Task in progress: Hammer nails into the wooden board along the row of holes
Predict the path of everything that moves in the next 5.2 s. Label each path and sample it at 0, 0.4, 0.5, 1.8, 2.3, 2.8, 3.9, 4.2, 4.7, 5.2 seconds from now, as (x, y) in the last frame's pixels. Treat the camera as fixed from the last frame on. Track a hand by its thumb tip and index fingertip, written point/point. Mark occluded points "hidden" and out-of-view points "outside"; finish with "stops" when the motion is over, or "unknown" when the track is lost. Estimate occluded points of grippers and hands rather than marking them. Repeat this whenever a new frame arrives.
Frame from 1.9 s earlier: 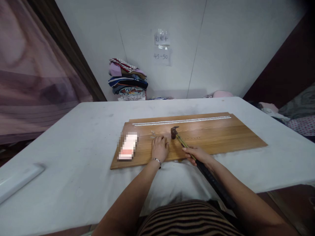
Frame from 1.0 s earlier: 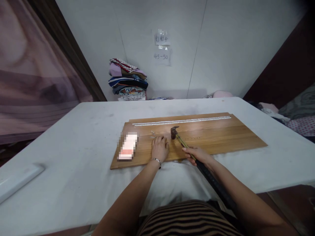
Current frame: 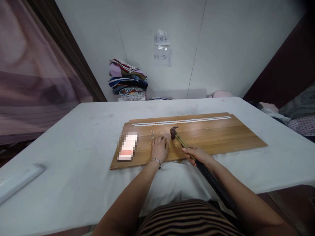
claw hammer with black grip: (197, 163) (197, 162) (197, 162) (150, 159) (155, 165) (158, 162) stops
left hand: (166, 144)/(168, 140) (166, 144)/(168, 141) (167, 144)/(168, 140) (165, 126)/(162, 132) (170, 136)/(168, 146) (171, 138)/(168, 147) stops
right hand: (181, 149)/(188, 155) (181, 149)/(187, 155) (181, 149)/(187, 155) (196, 128)/(193, 127) (210, 126)/(209, 125) (208, 128)/(207, 127) stops

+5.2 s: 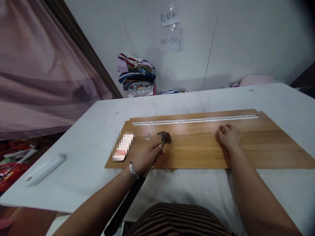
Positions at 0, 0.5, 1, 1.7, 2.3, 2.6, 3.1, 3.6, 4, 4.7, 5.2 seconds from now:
right hand: (220, 130)/(219, 129) (220, 130)/(219, 129) (220, 130)/(219, 129) (219, 130)/(219, 129) (220, 130)/(219, 129) (209, 132)/(206, 126) (203, 134)/(198, 130) (207, 134)/(204, 129) stops

